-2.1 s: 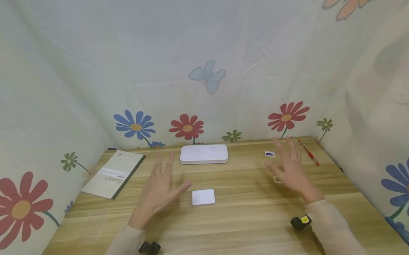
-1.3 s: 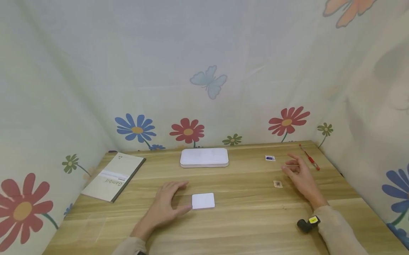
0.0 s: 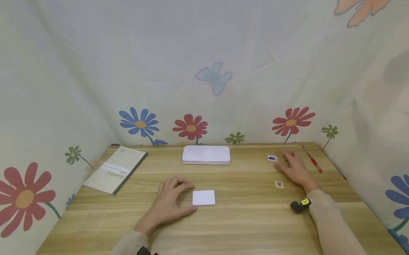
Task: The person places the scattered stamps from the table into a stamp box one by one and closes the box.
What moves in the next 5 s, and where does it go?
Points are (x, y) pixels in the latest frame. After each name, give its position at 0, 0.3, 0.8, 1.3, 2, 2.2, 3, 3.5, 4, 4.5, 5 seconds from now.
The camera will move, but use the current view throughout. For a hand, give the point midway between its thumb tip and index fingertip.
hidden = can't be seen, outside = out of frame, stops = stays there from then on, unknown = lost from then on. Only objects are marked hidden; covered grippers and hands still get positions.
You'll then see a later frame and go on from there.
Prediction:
white stamp with blue picture: (272, 158) (272, 158) (271, 161) (271, 161) (273, 164) (274, 164) (275, 163) (271, 159) (262, 155) (245, 156) (227, 166)
right hand: (271, 155) (270, 157) (269, 160) (267, 159) (267, 162) (267, 163) (269, 161) (266, 156) (257, 154) (241, 155) (223, 164)

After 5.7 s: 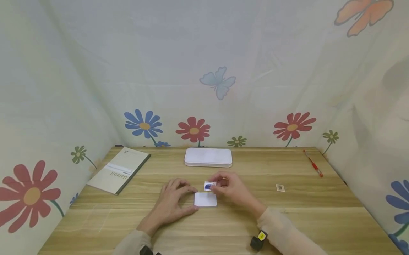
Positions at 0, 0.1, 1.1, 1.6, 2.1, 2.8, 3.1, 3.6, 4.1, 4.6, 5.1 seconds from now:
white stamp with blue picture: (210, 186) (208, 189) (202, 197) stops
right hand: (206, 184) (204, 187) (197, 193) (196, 195) (196, 195) (199, 186) (206, 173) (236, 158) (266, 156) (276, 166) (277, 177)

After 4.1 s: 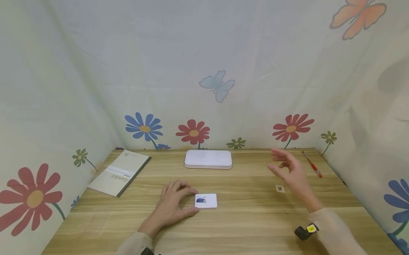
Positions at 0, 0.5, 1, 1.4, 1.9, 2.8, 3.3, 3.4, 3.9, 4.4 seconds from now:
small brown stamp: (280, 188) (280, 188) (280, 188) (280, 188) (279, 190) (281, 187) (280, 180) (278, 179) (261, 174) (242, 176)
right hand: (265, 157) (275, 166) (277, 178) (273, 185) (272, 188) (274, 184) (274, 176) (271, 176) (256, 173) (237, 174)

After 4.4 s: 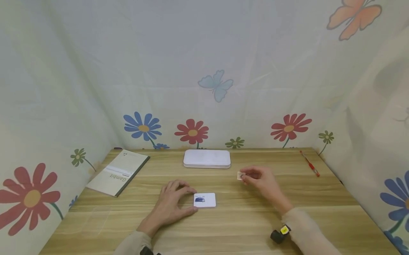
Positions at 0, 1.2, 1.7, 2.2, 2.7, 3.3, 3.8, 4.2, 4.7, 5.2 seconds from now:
small brown stamp: (241, 176) (212, 197) stops
right hand: (236, 174) (208, 193) (207, 195) (207, 195) (207, 196) (207, 196) (211, 188) (211, 197) stops

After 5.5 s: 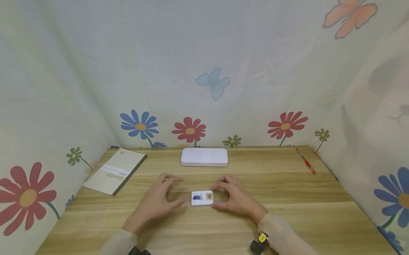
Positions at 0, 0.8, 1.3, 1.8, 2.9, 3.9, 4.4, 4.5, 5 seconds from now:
clear plastic box lid: (91, 222) (91, 222) (91, 221) (104, 218) (190, 183) (201, 196) stops
left hand: (180, 187) (97, 202) (93, 212) (106, 214) (188, 180) (198, 195) (198, 195) (198, 195) (194, 197)

